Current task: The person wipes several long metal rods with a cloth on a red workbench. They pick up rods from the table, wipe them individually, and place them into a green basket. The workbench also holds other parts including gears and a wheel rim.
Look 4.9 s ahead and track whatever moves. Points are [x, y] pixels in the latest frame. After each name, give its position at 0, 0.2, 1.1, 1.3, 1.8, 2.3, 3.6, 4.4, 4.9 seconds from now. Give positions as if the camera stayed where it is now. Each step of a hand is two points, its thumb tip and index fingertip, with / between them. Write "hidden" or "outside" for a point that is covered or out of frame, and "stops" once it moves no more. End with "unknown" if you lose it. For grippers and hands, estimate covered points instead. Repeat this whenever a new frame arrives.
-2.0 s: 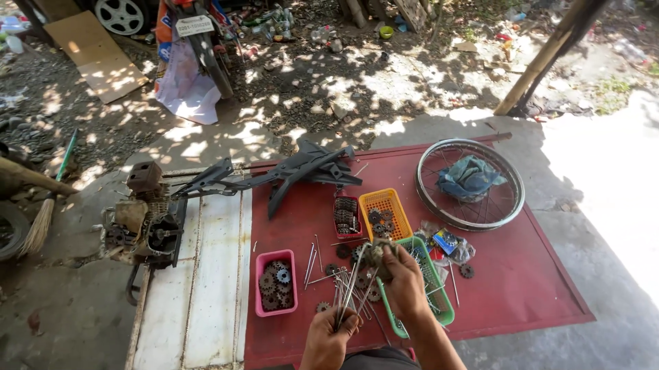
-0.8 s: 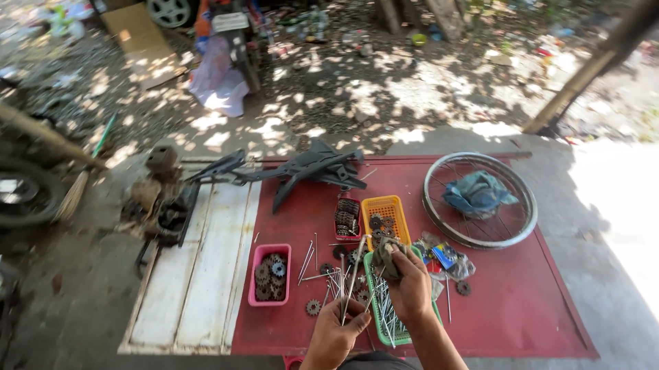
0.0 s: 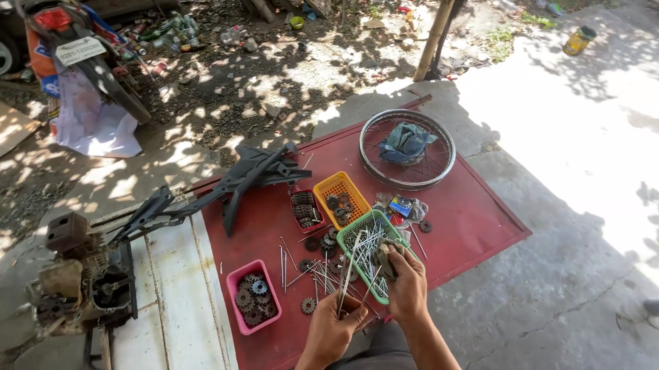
dirty olive-green cloth: [387, 257] [369, 266] [378, 277] [367, 280] [392, 251] [372, 263] [363, 250] [362, 264] [371, 276]
thin metal spoke rod: [370, 287] [376, 246] [373, 250] [364, 246] [372, 282] [378, 243] [359, 287] [355, 294] [368, 237]
bunch of thin metal spoke rods: [347, 277] [342, 258] [350, 283] [341, 276] [348, 285] [346, 255] [340, 289] [332, 292] [345, 262]
left hand: [364, 313]/[362, 314] [368, 294]/[362, 298] [395, 300]/[391, 306] [377, 302]/[376, 293] [366, 314]/[368, 311] [371, 293]/[367, 291] [362, 319]/[369, 319] [352, 320]/[350, 323] [387, 288]/[376, 264]
right hand: [392, 250]/[383, 246] [373, 256]/[362, 254] [380, 270]/[362, 274] [367, 271]/[359, 283] [399, 244]/[390, 237] [376, 254]/[365, 260] [365, 238]/[356, 238] [370, 253]/[358, 250] [376, 278]/[360, 275]

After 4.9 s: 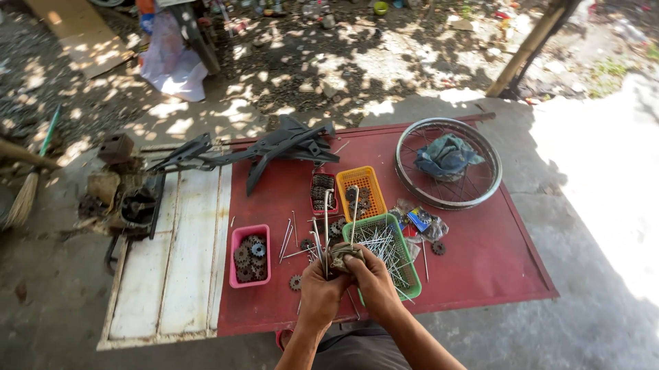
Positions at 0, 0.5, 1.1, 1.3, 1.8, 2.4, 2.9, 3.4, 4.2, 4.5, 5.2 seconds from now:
dirty olive-green cloth: [343, 257] [374, 238] [318, 241] [333, 233] [302, 251] [379, 272] [373, 246] [311, 244] [336, 228] [345, 210] [364, 233]
thin metal spoke rod: [353, 221] [361, 273] [335, 214] [317, 257] [318, 223] [377, 246] hidden hidden hidden hidden hidden
thin metal spoke rod: hidden hidden hidden hidden hidden hidden [368, 234] [313, 214] [317, 262] [336, 244] [368, 202]
bunch of thin metal spoke rods: [324, 236] [353, 279] [295, 223] [305, 243] [289, 229] [353, 249] [355, 262] [297, 249] [299, 270] [322, 262] [341, 249]
left hand: [355, 273]/[352, 248] [375, 300]/[381, 302] [321, 259]/[320, 253] [313, 275]/[313, 279] [304, 268]/[307, 261] [354, 261]/[369, 272] [363, 266]/[376, 273] [310, 267]/[316, 262] [303, 292]/[307, 300] [332, 281]/[332, 291] [370, 269]/[363, 277]
right hand: [347, 260]/[334, 253] [383, 231]/[364, 233] [322, 239]/[306, 240] [339, 229]/[327, 224] [305, 250]/[295, 253] [376, 271]/[380, 277] [374, 238]/[366, 244] [312, 240]/[308, 242] [342, 222]/[334, 221] [356, 200]/[337, 199] [366, 233]/[354, 240]

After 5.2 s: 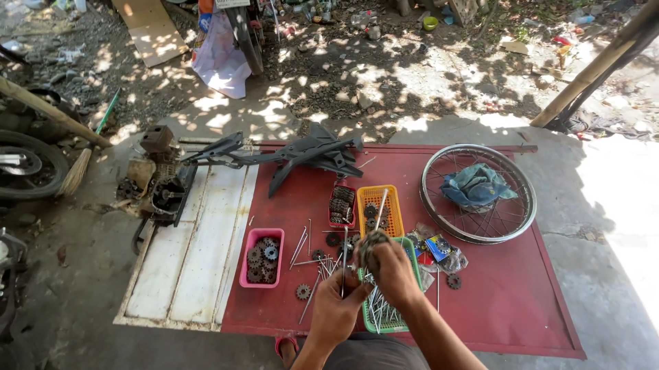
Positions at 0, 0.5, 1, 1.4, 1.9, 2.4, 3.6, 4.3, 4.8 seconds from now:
dirty olive-green cloth: [370, 250] [322, 257] [298, 264] [347, 236] [349, 270] [365, 232] [279, 250] [395, 283] [405, 285]
thin metal spoke rod: [378, 219] [340, 222] [321, 228] [331, 274] [366, 228] [362, 274] [308, 211] [386, 242] hidden
bunch of thin metal spoke rods: [344, 262] [303, 255] [287, 259] [316, 283] [328, 264] [338, 285] [265, 244] [365, 273] [367, 270]
left hand: [371, 287]/[362, 295] [314, 280]/[323, 287] [295, 286]/[303, 293] [323, 301]/[325, 313] [357, 288]/[361, 278] [360, 309]/[353, 315] [285, 275]/[291, 263] [380, 288]/[383, 286] [376, 282]/[380, 289]
right hand: [372, 250]/[358, 255] [326, 258]/[309, 256] [301, 266]/[286, 261] [351, 232]/[340, 225] [354, 275]/[342, 278] [372, 230]/[360, 238] [284, 253]/[274, 248] [392, 281]/[387, 270] [398, 283]/[400, 283]

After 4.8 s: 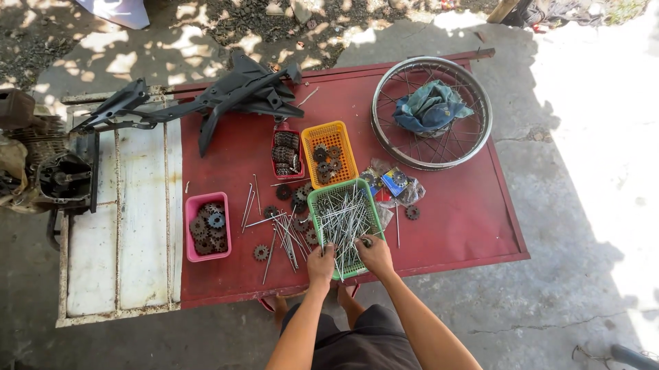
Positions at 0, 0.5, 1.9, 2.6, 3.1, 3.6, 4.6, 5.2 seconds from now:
dirty olive-green cloth: [364, 243] [310, 235] [275, 220] [291, 227] [229, 233] [202, 259] [372, 254] [386, 251]
thin metal spoke rod: hidden [294, 233] [272, 262] [291, 267] [234, 249] [229, 229] [348, 250] hidden
bunch of thin metal spoke rods: [321, 234] [288, 248] [244, 272] [260, 280] [197, 272] [179, 260] [311, 263] [342, 255]
left hand: [332, 246]/[338, 252] [297, 241]/[306, 258] [268, 294]/[273, 290] [294, 295]/[296, 291] [225, 287]/[224, 293] [216, 281]/[218, 262] [332, 273]/[338, 271] [342, 259]/[352, 256]
right hand: [355, 242]/[358, 240] [292, 231]/[293, 222] [282, 215]/[270, 228] [295, 231]/[280, 240] [234, 232]/[220, 231] [204, 261]/[195, 257] [356, 255]/[353, 243] [371, 248]/[375, 253]

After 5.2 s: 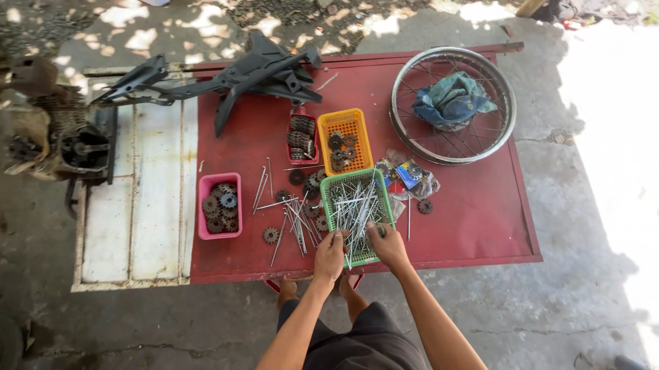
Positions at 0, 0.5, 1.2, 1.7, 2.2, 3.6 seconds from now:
dirty olive-green cloth: [380, 231] [307, 216] [242, 211] [254, 219] [333, 215] [351, 204]
bunch of thin metal spoke rods: [338, 231] [296, 238] [236, 224] [268, 185] [325, 235] hidden
left hand: [336, 235]/[347, 233] [298, 246]/[306, 248] [226, 259]/[228, 265] [255, 237]/[253, 235] [318, 234]/[321, 229] [335, 226]/[331, 217]
right hand: [366, 227]/[369, 233] [311, 208]/[303, 203] [244, 206]/[240, 211] [251, 215]/[249, 218] [331, 214]/[320, 203] [346, 204]/[345, 200]

